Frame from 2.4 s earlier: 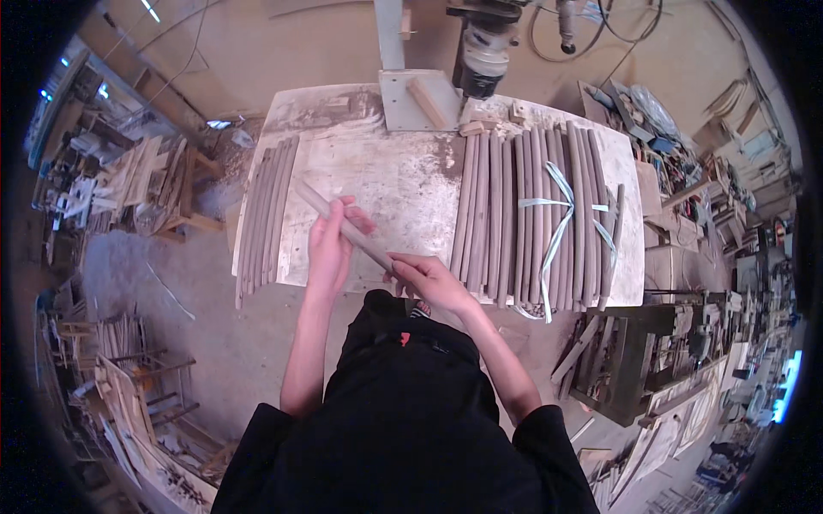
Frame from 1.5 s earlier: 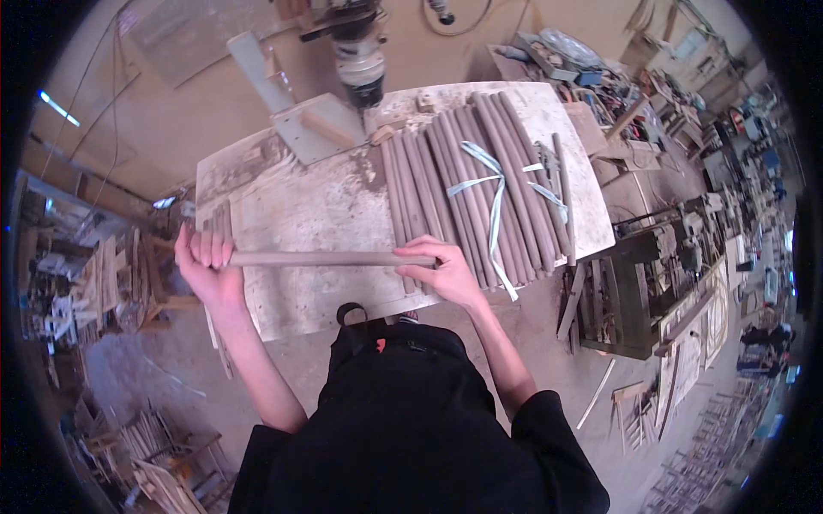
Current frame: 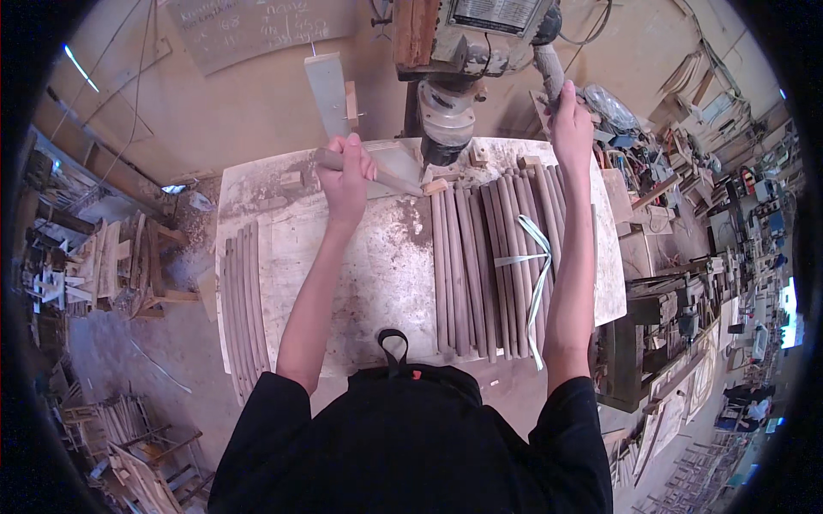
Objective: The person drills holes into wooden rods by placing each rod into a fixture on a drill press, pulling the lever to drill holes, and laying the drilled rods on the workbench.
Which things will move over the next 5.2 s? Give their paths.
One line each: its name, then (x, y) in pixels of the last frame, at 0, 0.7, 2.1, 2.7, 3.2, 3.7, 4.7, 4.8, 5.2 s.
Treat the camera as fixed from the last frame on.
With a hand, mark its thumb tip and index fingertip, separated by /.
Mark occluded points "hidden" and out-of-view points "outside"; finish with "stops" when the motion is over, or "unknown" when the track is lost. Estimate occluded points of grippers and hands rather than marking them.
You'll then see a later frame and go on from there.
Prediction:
curved wooden rod: (366, 172) (427, 227) (427, 246) (382, 142) (373, 167) (373, 150) (361, 159) stops
cloth-wrapped drill press lever: (550, 75) (549, 76) (550, 73) (556, 79) (566, 87) (550, 82) (539, 76) stops
left hand: (353, 134)/(354, 159) (426, 241)/(420, 236) (429, 247)/(412, 244) (396, 123)/(381, 137) (388, 163)/(378, 161) (375, 141)/(346, 133) (367, 149)/(343, 146) (367, 150)/(339, 143) (376, 165)/(335, 137)
right hand: (569, 86)/(548, 113) (564, 88)/(543, 112) (562, 84)/(542, 107) (567, 84)/(555, 95) (563, 101)/(573, 92) (562, 92)/(545, 106) (397, 188)/(415, 196) stops

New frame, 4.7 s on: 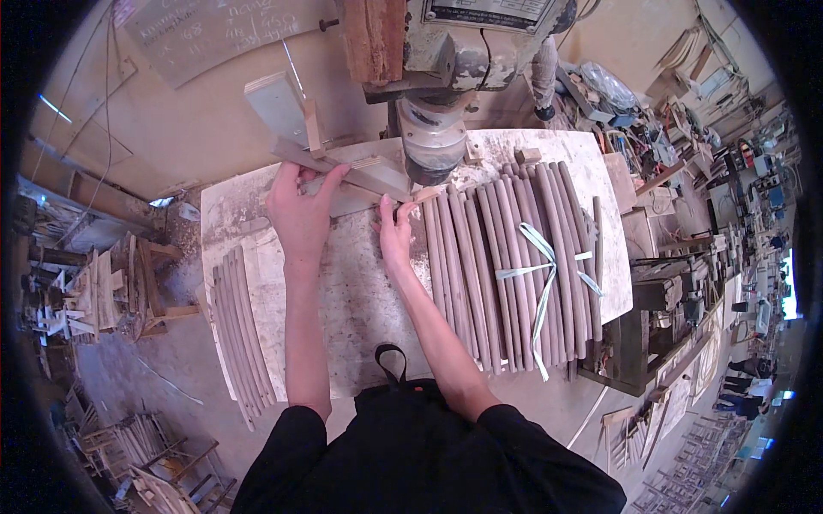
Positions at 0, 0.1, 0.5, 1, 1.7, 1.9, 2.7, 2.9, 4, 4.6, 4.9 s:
curved wooden rod: (342, 172) (344, 171) (342, 172) (338, 175) (341, 175) (339, 172) (327, 172) (323, 174) (328, 179) (321, 182) (317, 181)
left hand: (345, 168)/(318, 166) (345, 168)/(312, 164) (359, 182)/(310, 151) (354, 181)/(299, 158) (159, 89)/(194, 58) (169, 77)/(203, 53) (153, 167)/(180, 125) (344, 197)/(278, 175) (359, 186)/(288, 147) (364, 192)/(302, 173) (374, 195)/(311, 184)
right hand: (386, 197)/(407, 200) (385, 195)/(409, 199) (382, 195)/(404, 203) (381, 195)/(402, 201) (377, 195)/(399, 203) (377, 194)/(401, 202) (376, 190)/(404, 199) (370, 192)/(399, 200) (365, 193)/(398, 200) (370, 195)/(395, 202) (378, 200)/(398, 199)

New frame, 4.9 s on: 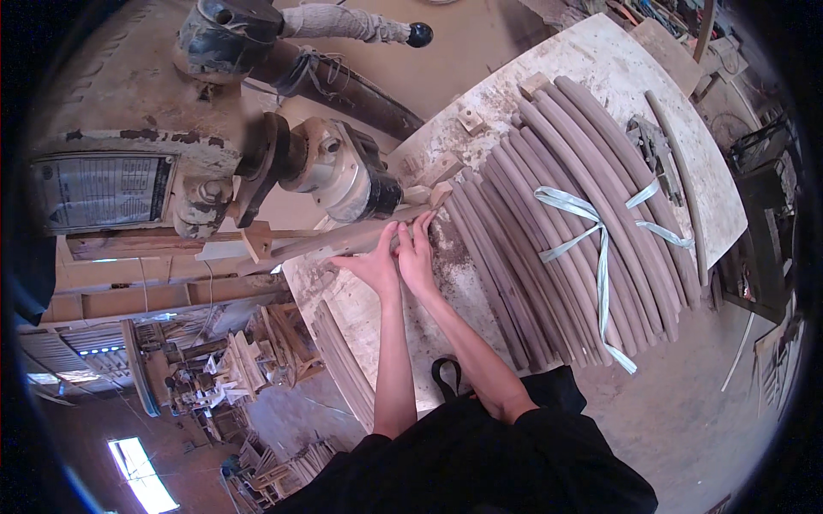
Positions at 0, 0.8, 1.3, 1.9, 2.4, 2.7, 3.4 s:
curved wooden rod: (337, 238) (343, 237) (351, 230) (355, 228) (367, 224) (367, 217) (371, 207)
cloth-wrapped drill press lever: (352, 24) (352, 24) (346, 25) outside hidden hidden hidden
left hand: (390, 225)/(337, 241) (410, 219)/(344, 256) (410, 219)/(344, 253) (412, 218)/(345, 250) stops
right hand: (401, 224)/(429, 208) (465, 154)/(448, 163) outside/(400, 11) outside outside outside unknown

